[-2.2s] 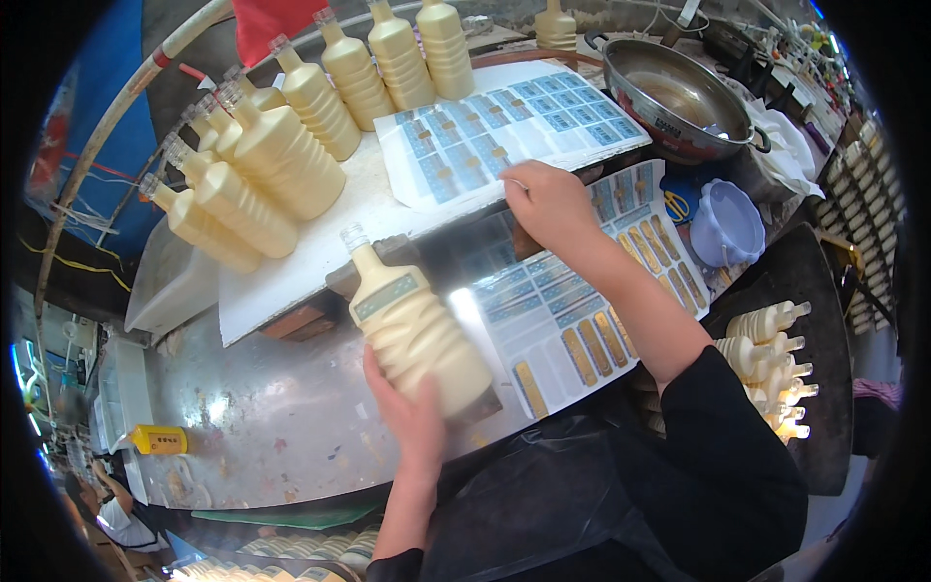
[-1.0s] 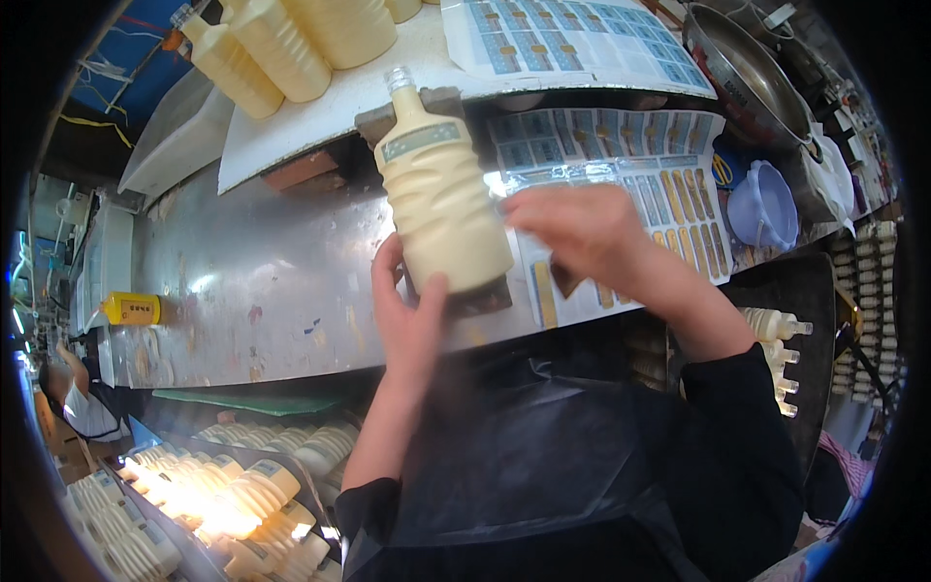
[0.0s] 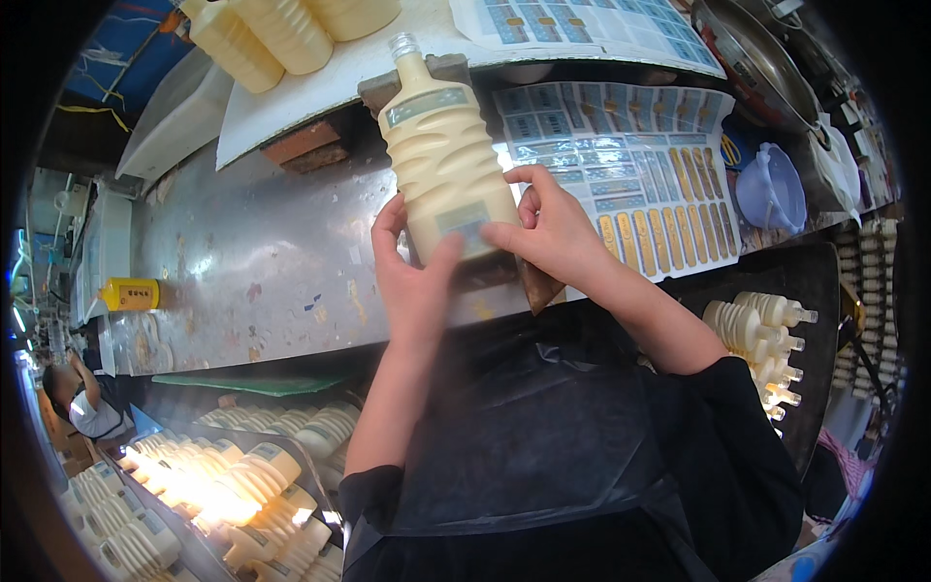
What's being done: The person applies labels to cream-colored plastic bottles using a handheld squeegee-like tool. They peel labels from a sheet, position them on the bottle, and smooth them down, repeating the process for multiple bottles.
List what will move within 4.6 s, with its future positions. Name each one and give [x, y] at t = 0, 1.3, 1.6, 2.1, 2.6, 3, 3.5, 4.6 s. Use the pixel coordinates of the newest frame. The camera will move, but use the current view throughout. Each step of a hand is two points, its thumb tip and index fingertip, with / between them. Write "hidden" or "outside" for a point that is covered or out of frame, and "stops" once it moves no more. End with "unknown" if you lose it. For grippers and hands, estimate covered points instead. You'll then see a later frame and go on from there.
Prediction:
brown flat squeegee: [540, 284] [539, 282] [523, 199] [447, 279] [509, 197] [435, 280] [441, 240] [432, 256]
left hand: [455, 235]/[403, 198] [454, 239]/[402, 199] [466, 241]/[401, 197] [414, 232]/[401, 201] [436, 224]/[404, 198] [399, 229]/[402, 199] [392, 223]/[410, 203] [367, 140]/[361, 122]
right hand: [487, 232]/[510, 183] [489, 224]/[512, 186] [516, 183]/[511, 166] [482, 265]/[469, 248] [501, 208]/[495, 177] [471, 292]/[452, 282] [463, 240]/[447, 222] [461, 302]/[442, 285]

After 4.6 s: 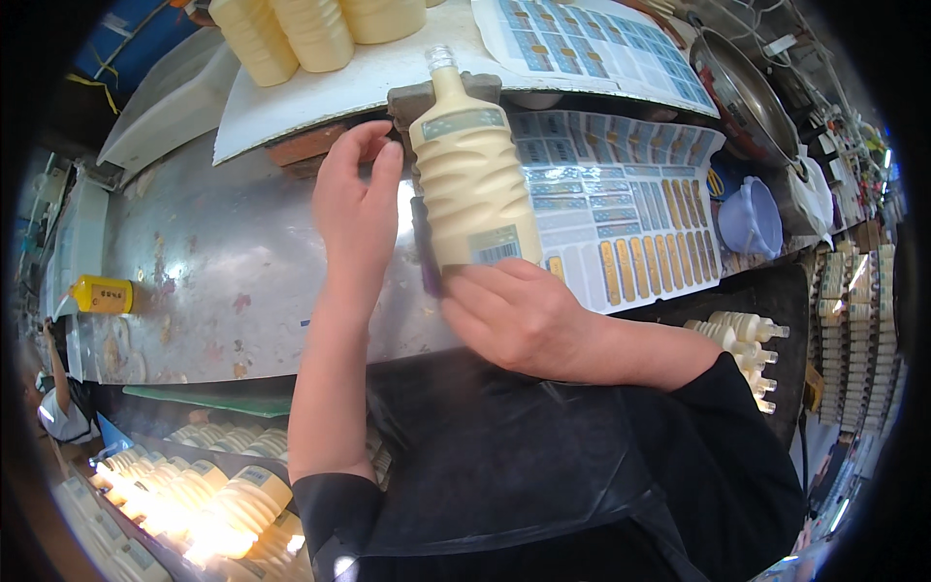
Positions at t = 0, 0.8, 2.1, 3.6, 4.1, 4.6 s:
brown flat squeegee: [455, 275] hidden [531, 75] [554, 8] outside outside
left hand: [394, 150]/[385, 130] [435, 64]/[415, 53] unknown
right hand: [482, 322]/[465, 305] [507, 337]/[487, 332] [539, 46]/[525, 23] outside outside outside

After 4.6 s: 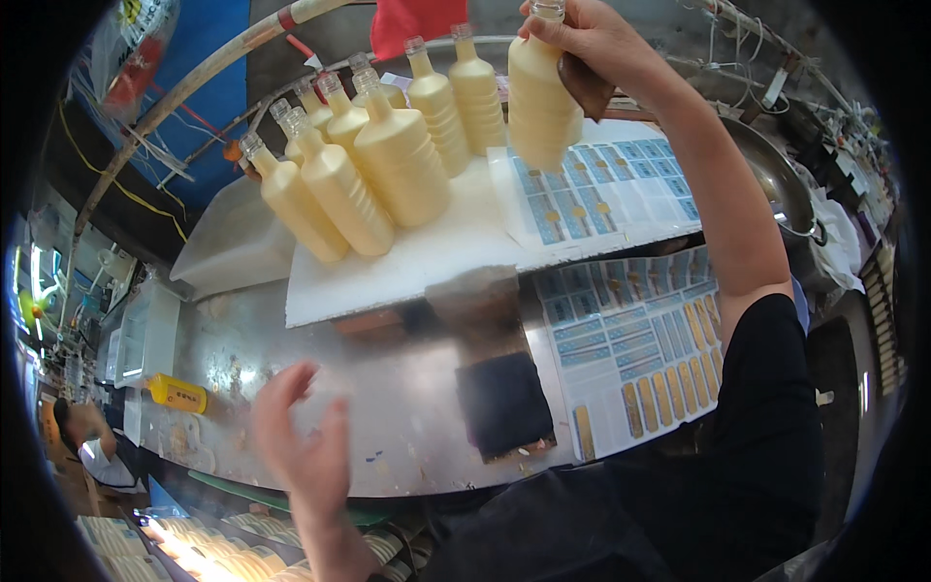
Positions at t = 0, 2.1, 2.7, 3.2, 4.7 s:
cream ribbed bottle: [543, 99] [498, 364] stops
brown flat squeegee: [585, 84] [630, 461] [605, 432] [548, 366] [552, 358]
gold strip label: [583, 432] [591, 421] [535, 382] [483, 312] [489, 318]
left hand: [337, 406]/[304, 365] [588, 445]/[583, 432] [522, 385]/[514, 383] [452, 320]/[446, 322] [436, 314]/[451, 306]
right hand: [533, 18]/[536, 18] [603, 420]/[590, 423] [553, 390]/[542, 389] [508, 307]/[517, 312] [516, 305]/[519, 309]

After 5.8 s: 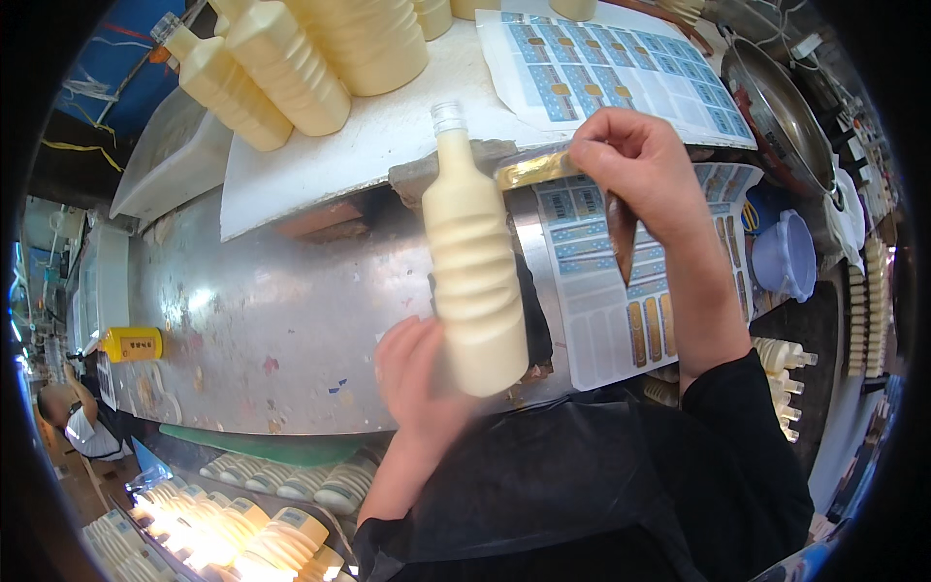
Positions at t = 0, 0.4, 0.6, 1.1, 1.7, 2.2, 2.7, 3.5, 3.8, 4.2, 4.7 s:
cream ribbed bottle: [474, 276] [489, 268] [481, 265] [489, 275] stops
brown flat squeegee: [621, 236] [582, 265] [563, 260] [557, 266] [553, 277] [549, 277] stops
gold strip label: [535, 169] [463, 201] [462, 204] [462, 202] [461, 211] stops
left hand: [489, 362]/[461, 322] [527, 367]/[555, 332] [536, 366]/[545, 321] [451, 203]/[433, 195] [417, 210]/[427, 193] [424, 207]/[428, 194] [426, 204]/[428, 193] [450, 203]/[427, 192] stops
right hand: [563, 154]/[566, 162] [487, 176]/[486, 181] [496, 184]/[499, 190] [500, 191]/[503, 198] [498, 198]/[508, 207] [501, 198]/[512, 210] [502, 196]/[512, 207] [483, 203]/[498, 193] stops

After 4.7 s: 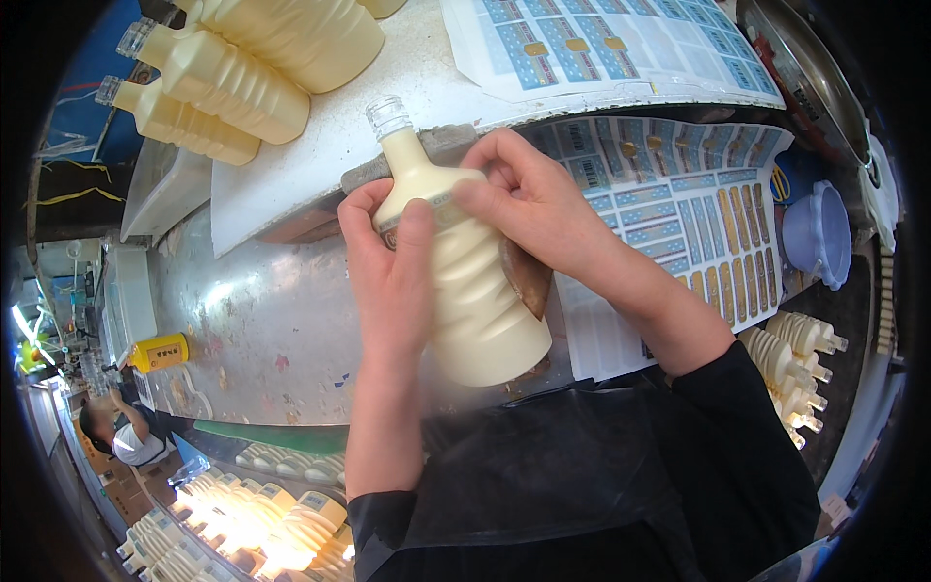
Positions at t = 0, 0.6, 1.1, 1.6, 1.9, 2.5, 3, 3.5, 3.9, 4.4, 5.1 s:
brown flat squeegee: [527, 278] [526, 276] [528, 275] [526, 276] [532, 260] [534, 253] [525, 272] [535, 162] [538, 180] [539, 262] [542, 264]
gold strip label: [435, 210] [435, 209] [436, 210] [435, 210] [438, 209] [437, 211] [433, 213] [415, 218] [413, 221] [437, 213] [444, 211]
right hand: [451, 195]/[473, 179] [454, 192]/[474, 180] [459, 185]/[468, 179] [453, 192]/[470, 180] [471, 165]/[467, 171] [469, 171]/[465, 177] [460, 182]/[462, 182] [539, 138]/[520, 123] [543, 157]/[526, 146] [466, 186]/[460, 181] [476, 182]/[472, 176]

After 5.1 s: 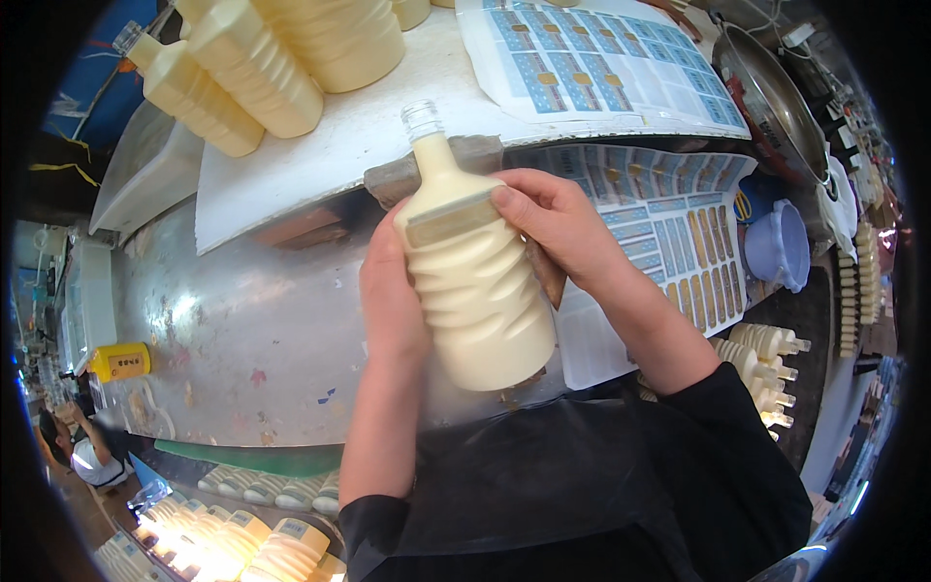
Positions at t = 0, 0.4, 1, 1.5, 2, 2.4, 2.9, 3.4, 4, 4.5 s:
brown flat squeegee: [545, 272] [550, 269] [558, 259] [551, 259] [532, 233] [450, 252] [449, 151] [513, 150] [487, 154] [409, 143]
gold strip label: [454, 220] [458, 218] [475, 215] [468, 215] [467, 214] [470, 212] [438, 219] [452, 217] [441, 220] hidden
left hand: [381, 221]/[413, 197] [372, 233]/[401, 208] [388, 219]/[424, 204] [406, 214]/[421, 207] [415, 213]/[416, 202] [394, 216]/[416, 204] [353, 225]/[417, 203] [392, 230]/[405, 210] [467, 293]/[427, 245] [505, 283]/[434, 235]
right hand: [492, 192]/[479, 190] [500, 193]/[486, 184] [512, 189]/[497, 182] [509, 185]/[493, 182] [529, 189]/[519, 185] [493, 272]/[478, 256] [442, 200]/[445, 149] [520, 154]/[521, 111] [504, 145]/[501, 105] [434, 176]/[416, 127]

